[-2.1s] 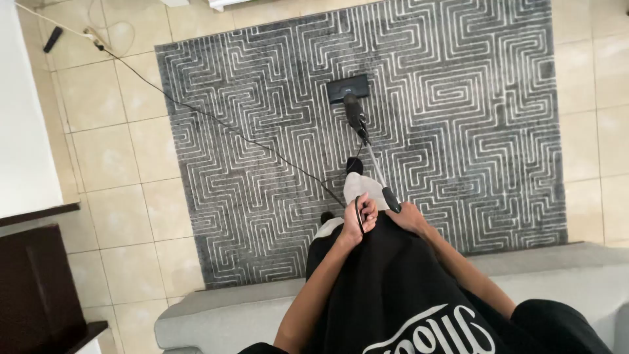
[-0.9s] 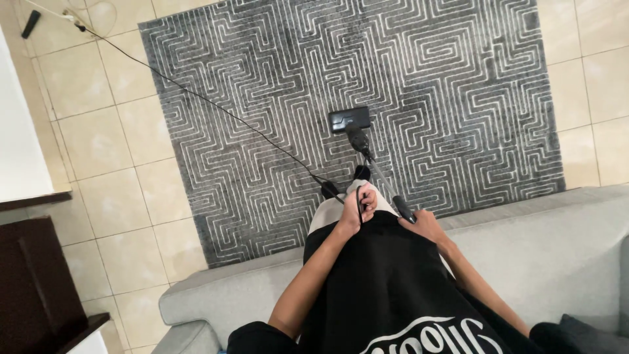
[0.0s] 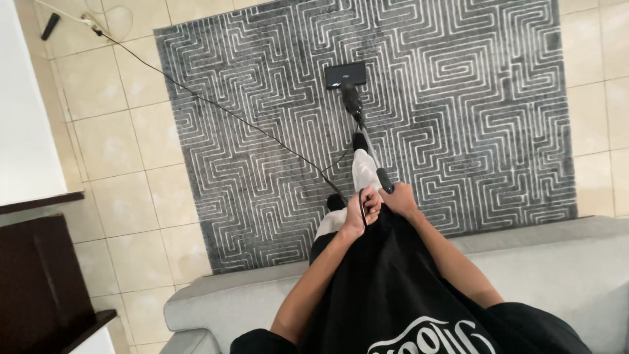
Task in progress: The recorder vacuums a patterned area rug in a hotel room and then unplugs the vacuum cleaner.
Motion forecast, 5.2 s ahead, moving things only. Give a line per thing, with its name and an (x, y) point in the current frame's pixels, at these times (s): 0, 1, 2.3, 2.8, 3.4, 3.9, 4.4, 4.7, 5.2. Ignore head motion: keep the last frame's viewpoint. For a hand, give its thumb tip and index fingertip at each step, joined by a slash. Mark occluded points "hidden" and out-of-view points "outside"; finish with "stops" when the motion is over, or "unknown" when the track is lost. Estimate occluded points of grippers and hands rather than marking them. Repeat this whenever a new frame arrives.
black stick vacuum cleaner: (354, 106) outside (358, 101) (361, 156) (379, 172) (407, 187) (419, 152) (421, 143) (418, 128)
black power cord: (258, 129) (250, 43) (254, 118) (252, 163) (264, 166) (285, 168) (313, 163) (320, 147) (322, 110)
left hand: (367, 185)/(365, 206) (361, 59)/(365, 83) (364, 164)/(361, 185) (377, 222)/(370, 241) (401, 237)/(392, 255) (426, 236)/(419, 256) (440, 228)/(435, 248) (450, 206)/(444, 226) (455, 164)/(448, 185)
right hand: (381, 189)/(391, 194) (365, 56)/(377, 67) (391, 187)/(404, 193) (394, 239)/(406, 245) (416, 254)/(424, 257) (452, 266)/(458, 269) (441, 235)/(449, 239) (439, 225)/(446, 226) (457, 226)/(471, 230)

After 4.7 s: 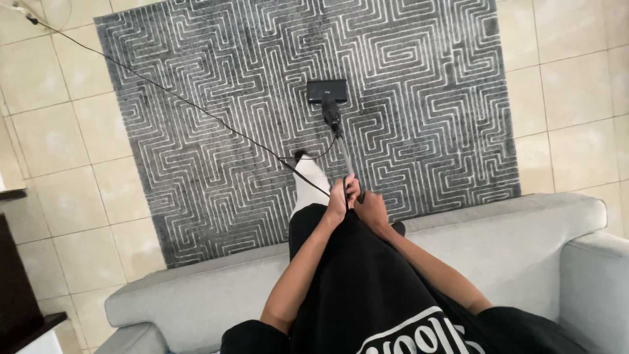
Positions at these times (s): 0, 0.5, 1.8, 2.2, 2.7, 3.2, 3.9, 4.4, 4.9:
black stick vacuum cleaner: (332, 116) (335, 104) (338, 100) (324, 42) outside outside outside (325, 11) (341, 58)
black power cord: (212, 116) (213, 79) (223, 89) (204, 52) (203, 8) outside outside (193, 16) (215, 52)
left hand: (350, 173)/(346, 194) (352, 131)/(347, 152) (344, 159)/(341, 178) (333, 107)/(330, 129) (324, 51)/(321, 74) outside/(326, 1) outside/(327, 20) (324, 65)/(322, 88) (353, 118)/(350, 138)
right hand: (352, 197)/(362, 198) (372, 198)/(387, 202) (370, 196)/(378, 197) (358, 132)/(366, 135) (343, 68)/(352, 73) outside/(364, 1) (349, 31)/(364, 46) (354, 104)/(368, 117) (375, 153)/(391, 156)

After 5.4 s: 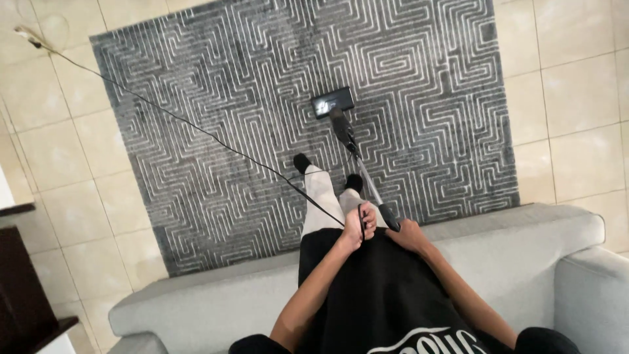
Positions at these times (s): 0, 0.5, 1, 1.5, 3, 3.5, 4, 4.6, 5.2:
black stick vacuum cleaner: (343, 131) (349, 134) (328, 72) outside (334, 122) (346, 174) (341, 184) (326, 109) outside
black power cord: (211, 136) (226, 135) (213, 98) (184, 27) (204, 132) (211, 177) (200, 176) (197, 132) (214, 54)
left hand: (366, 201)/(363, 220) (367, 196)/(364, 217) (344, 150)/(344, 171) (311, 68)/(309, 91) (340, 175)/(339, 196) (337, 226)/(336, 245) (337, 236)/(331, 255) (327, 191)/(324, 211) (340, 96)/(340, 118)
right hand: (387, 231)/(401, 231) (391, 223)/(404, 226) (365, 161)/(377, 166) (337, 86)/(348, 93) (368, 204)/(381, 211) (385, 266)/(399, 269) (372, 271)/(386, 279) (351, 194)/(363, 203) (345, 65)/(359, 75)

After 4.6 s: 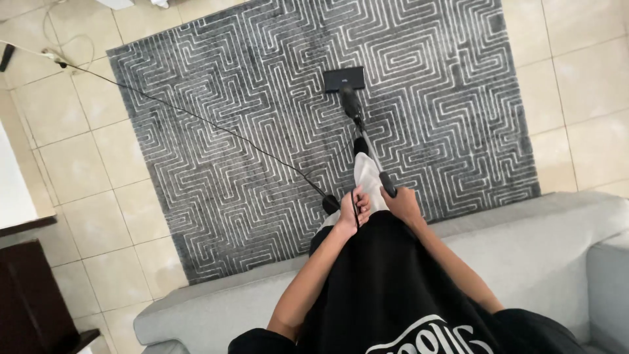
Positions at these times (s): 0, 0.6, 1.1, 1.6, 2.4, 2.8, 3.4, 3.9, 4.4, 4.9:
black stick vacuum cleaner: (352, 106) outside outside (359, 89) (376, 183) (390, 199) (387, 149) (364, 53) outside (375, 35)
black power cord: (231, 133) (246, 56) (243, 36) (235, 106) (240, 168) (259, 168) (269, 160) (254, 109) (251, 30) (256, 76)
left hand: (358, 185)/(356, 205) (369, 91)/(369, 112) (370, 86)/(372, 108) (366, 145)/(365, 167) (376, 229)/(373, 249) (395, 229)/(391, 249) (402, 212)/(399, 232) (384, 155)/(384, 175) (364, 104)/(364, 126) (389, 109)/(387, 131)
right hand: (381, 187)/(392, 196) (369, 62)/(382, 71) (374, 67)/(389, 76) (400, 177)/(417, 180) (430, 282)/(445, 299) (455, 305)/(465, 318) (434, 233)/(444, 246) (386, 123)/(399, 141) (373, 28)/(394, 46) (417, 117)/(436, 133)

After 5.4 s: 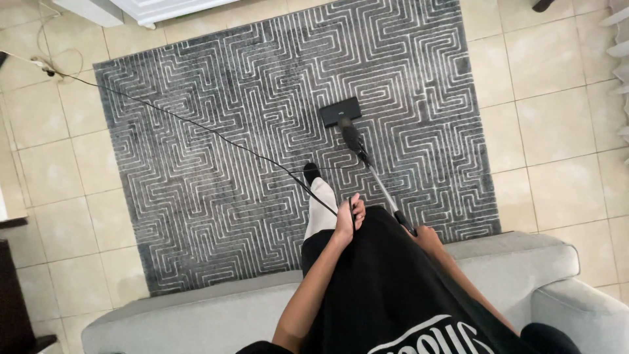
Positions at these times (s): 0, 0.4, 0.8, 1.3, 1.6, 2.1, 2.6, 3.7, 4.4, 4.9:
black stick vacuum cleaner: (354, 141) (371, 172) (385, 192) (380, 170) (371, 144) (348, 68) (347, 70) (350, 12) outside (356, 59)
black power cord: (226, 139) (238, 181) (249, 177) (248, 174) (239, 156) (224, 110) (209, 92) (238, 53) (241, 15) (225, 83)
left hand: (355, 193)/(353, 212) (370, 226)/(369, 246) (386, 237)/(380, 257) (373, 226)/(373, 245) (355, 201)/(356, 221) (339, 155)/(340, 175) (323, 132)/(323, 153) (348, 88)/(346, 107) (349, 64)/(353, 84) (350, 123)/(350, 143)
right hand: (403, 228)/(419, 239) (435, 272)/(438, 271) (455, 305)/(457, 305) (432, 269)/(432, 270) (404, 229)/(419, 244) (371, 135)/(386, 151) (376, 150)/(391, 164) (383, 86)/(397, 106) (373, 42)/(382, 64) (389, 138)/(406, 157)

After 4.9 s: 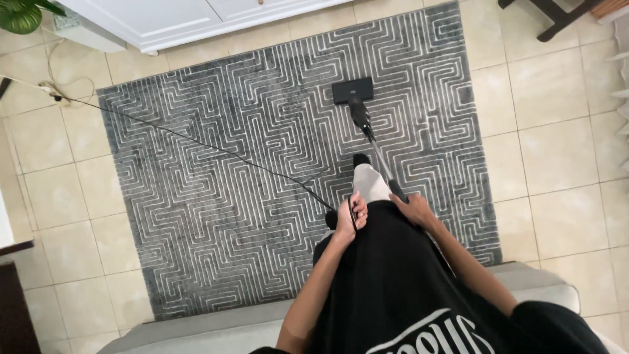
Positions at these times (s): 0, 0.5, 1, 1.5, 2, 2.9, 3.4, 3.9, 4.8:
black stick vacuum cleaner: (361, 118) (372, 185) (369, 170) (385, 201) (408, 240) (419, 234) (401, 166) (395, 146) (413, 170)
black power cord: (231, 154) (220, 205) (235, 209) (267, 249) (284, 271) (295, 262) (290, 230) (276, 202) (271, 178)
left hand: (354, 191)/(354, 210) (345, 247)/(343, 266) (349, 260)/(348, 279) (392, 291)/(391, 311) (430, 326)/(428, 347) (430, 313)/(428, 333) (405, 278)/(403, 295) (393, 237)/(391, 256) (399, 218)/(392, 234)
right hand: (392, 198)/(409, 215) (414, 277)/(425, 285) (391, 247)/(403, 256) (406, 271)/(419, 279) (452, 336)/(463, 342) (462, 330)/(470, 337) (414, 227)/(424, 235) (410, 218)/(423, 226) (431, 256)/(438, 272)

